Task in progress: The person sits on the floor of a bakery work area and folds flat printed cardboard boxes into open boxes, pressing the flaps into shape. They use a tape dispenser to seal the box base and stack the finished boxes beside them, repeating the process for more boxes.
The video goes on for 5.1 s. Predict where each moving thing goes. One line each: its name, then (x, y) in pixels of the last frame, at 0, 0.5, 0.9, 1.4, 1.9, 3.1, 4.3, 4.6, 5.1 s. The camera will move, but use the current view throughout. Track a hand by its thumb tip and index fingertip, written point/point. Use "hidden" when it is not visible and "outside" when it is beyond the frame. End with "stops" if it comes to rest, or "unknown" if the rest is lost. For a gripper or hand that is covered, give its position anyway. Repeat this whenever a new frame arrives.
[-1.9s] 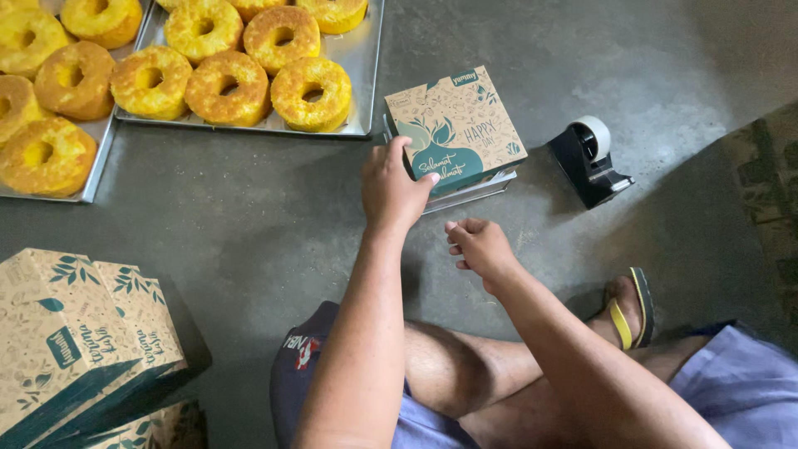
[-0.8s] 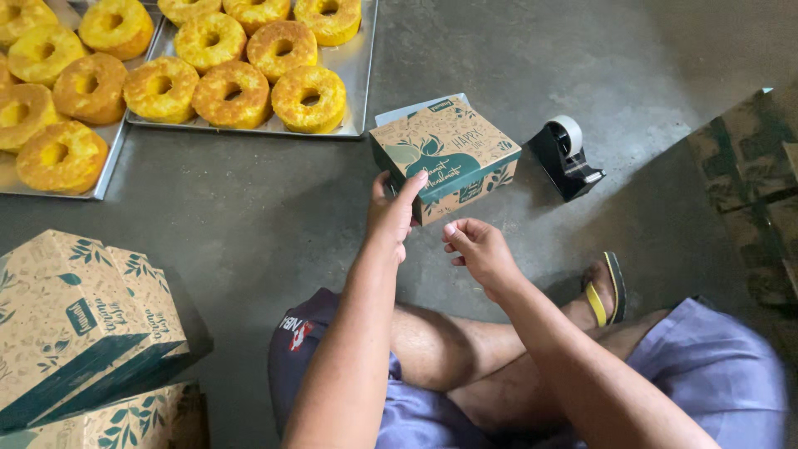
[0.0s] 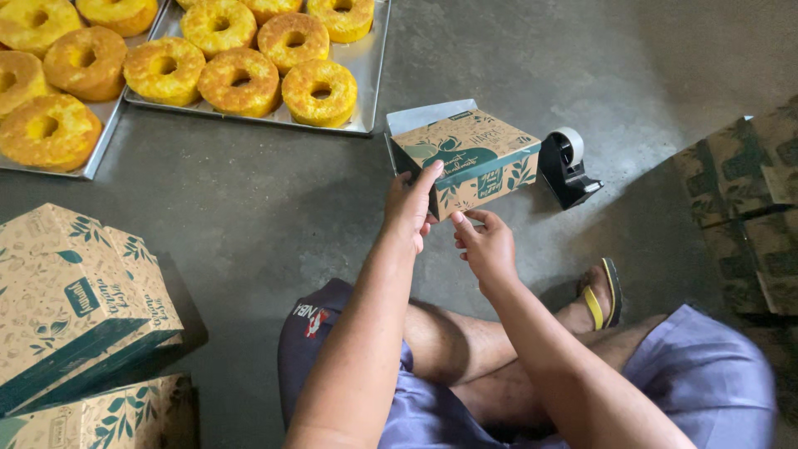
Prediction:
brown and teal printed cardboard box: (466, 161) (473, 160) (478, 162) (472, 165) (443, 175) (462, 111) outside outside outside
left hand: (436, 160)/(420, 172) (442, 160)/(439, 174) (444, 164)/(443, 170) (432, 173)/(428, 176) (411, 177)/(403, 183) (418, 149)/(393, 109) (721, 36)/outside outside outside
right hand: (455, 216)/(460, 215) (470, 230)/(457, 225) (465, 219)/(457, 217) (534, 193)/(523, 191) (490, 182)/(486, 178) (511, 151)/(525, 120) outside outside outside

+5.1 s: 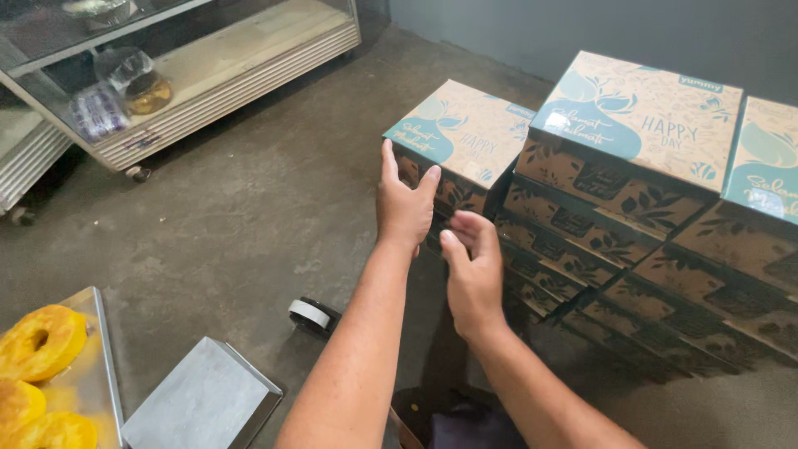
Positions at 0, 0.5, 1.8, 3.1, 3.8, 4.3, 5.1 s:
brown and teal printed cardboard box: (459, 140) (480, 110) hidden hidden hidden hidden hidden
brown and teal printed cardboard box: outside outside outside outside outside outside (189, 352)
left hand: (435, 173)/(388, 141) (359, 183)/(370, 179) outside outside outside outside (156, 436)/(132, 425)
right hand: (444, 234)/(457, 211) (447, 166)/(470, 125) outside/(74, 421) outside outside outside (217, 354)/(216, 323)

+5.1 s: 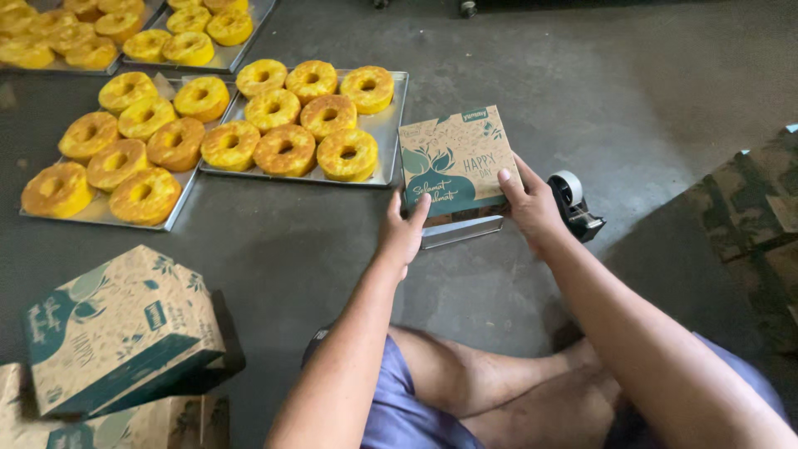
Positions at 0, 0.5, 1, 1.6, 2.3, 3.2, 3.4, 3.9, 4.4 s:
brown and teal printed cardboard box: (456, 162) (455, 190) (464, 222) (462, 219) (468, 217) (477, 219) stops
left hand: (429, 196)/(404, 181) (427, 221)/(409, 208) (438, 257)/(403, 230) (459, 267)/(457, 234) (472, 263)/(475, 234) (581, 260)/(565, 234) (582, 253)/(570, 237) (577, 253)/(562, 235) (594, 252)/(565, 237)
right hand: (504, 171)/(503, 152) (489, 203)/(500, 186) (501, 250)/(522, 216) (496, 261)/(497, 230) (543, 233)/(554, 207) (580, 228)/(582, 235) (589, 229)/(591, 240) (618, 292)/(615, 299) (591, 290)/(588, 297)

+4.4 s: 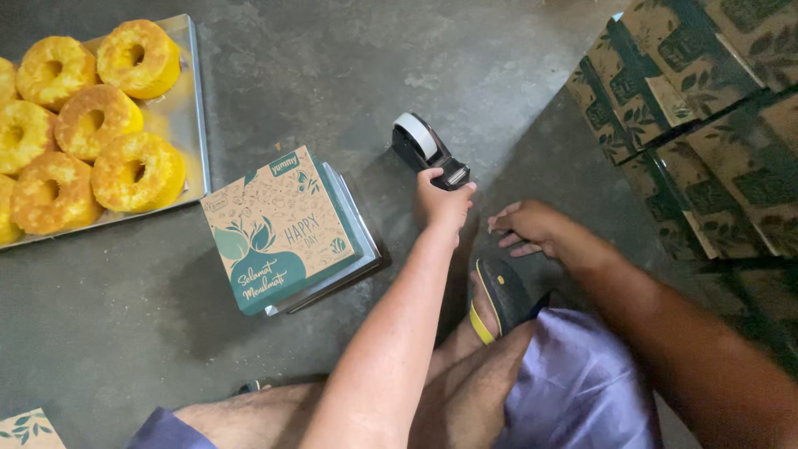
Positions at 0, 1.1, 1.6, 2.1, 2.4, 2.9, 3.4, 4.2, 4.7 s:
brown and teal printed cardboard box: (279, 231) (279, 231) (279, 231) (274, 224) (286, 221) (301, 233) (299, 252) (280, 259) (281, 266)
strip of clear tape: hidden (359, 260) (369, 247) (368, 251) (375, 252) (385, 267) (381, 259) (376, 244) hidden
left hand: (474, 185)/(444, 172) (340, 223)/(340, 222) (346, 223)/(345, 221) (345, 226)/(288, 198) (291, 239)/(240, 247) (295, 260)/(274, 271) (287, 270)/(263, 275) (252, 249)/(278, 255) (258, 249)/(283, 256)
right hand: (487, 222)/(489, 227) (379, 282)/(385, 286) (382, 273)/(388, 279) (379, 268)/(384, 273) (378, 271)/(384, 275) (392, 283)/(396, 282) (389, 273)/(394, 274) (384, 261)/(384, 255) (385, 257)/(384, 261)

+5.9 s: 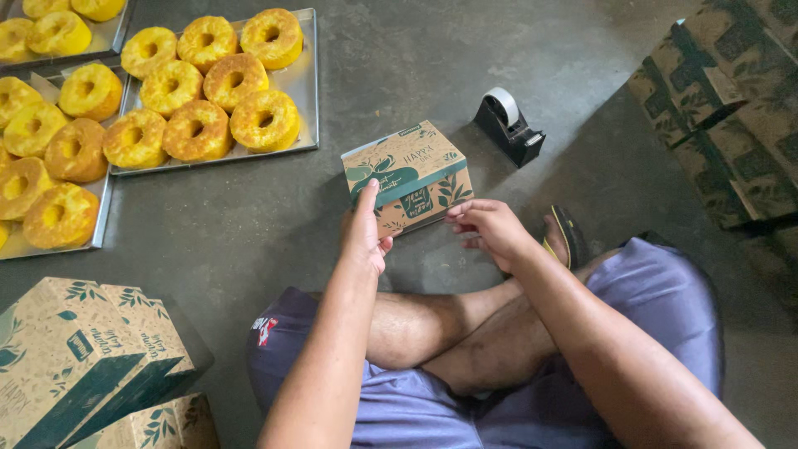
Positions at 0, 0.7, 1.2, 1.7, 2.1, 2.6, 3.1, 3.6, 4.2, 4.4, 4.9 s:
brown and teal printed cardboard box: (407, 178) (400, 160) (409, 132) stops
strip of clear tape: hidden hidden hidden hidden (553, 188) (544, 194) (536, 200) (439, 192) (426, 196) (422, 205) (425, 204)
left hand: (374, 180)/(382, 197) (392, 197)/(372, 204) (432, 214)/(421, 217) (528, 174)/(515, 159) (526, 174)/(512, 161) (541, 173)/(512, 162) (526, 181)/(500, 163) (423, 167)/(420, 169) (405, 174)/(401, 177) (406, 181)/(376, 162) (402, 178)/(367, 198)
right hand: (464, 214)/(453, 216) (536, 136)/(546, 124) (525, 139)/(528, 146) (525, 147)/(529, 153) (573, 201)/(569, 209) (549, 205)/(546, 212) (548, 211)/(543, 216) (465, 206)/(462, 210) (443, 211)/(446, 218) stops

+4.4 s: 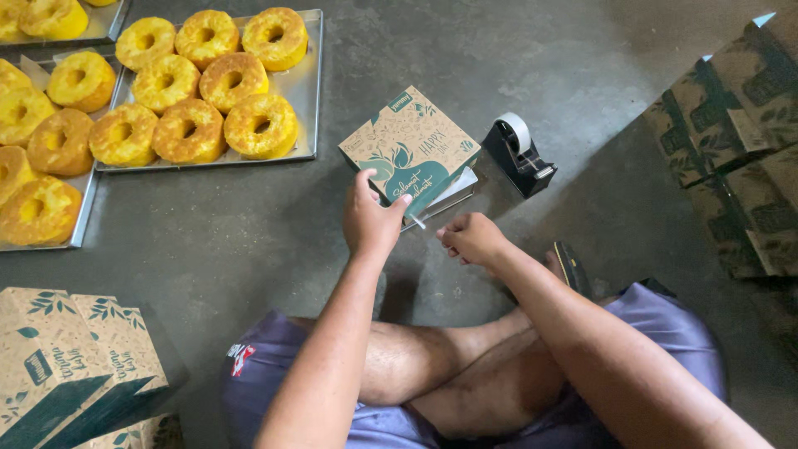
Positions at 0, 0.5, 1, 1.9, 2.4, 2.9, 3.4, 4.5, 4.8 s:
brown and teal printed cardboard box: (409, 152) (409, 154) (417, 162) (424, 165) (425, 165) (431, 175) (431, 183) (459, 162) (465, 148)
left hand: (406, 199)/(376, 176) (401, 195)/(365, 211) (405, 187)/(383, 194) (389, 179)/(404, 199) (391, 183)/(403, 196) (396, 199)/(412, 213) (387, 211)/(397, 218) (448, 214)/(378, 142) (448, 202)/(368, 141)
right hand: (438, 234)/(443, 241) (437, 232)/(441, 239) (431, 220)/(431, 228) (433, 221)/(440, 217) (442, 227)/(432, 229) (479, 183)/(472, 176) (454, 192)/(504, 155) (511, 151)/(485, 163) (519, 148)/(494, 131)

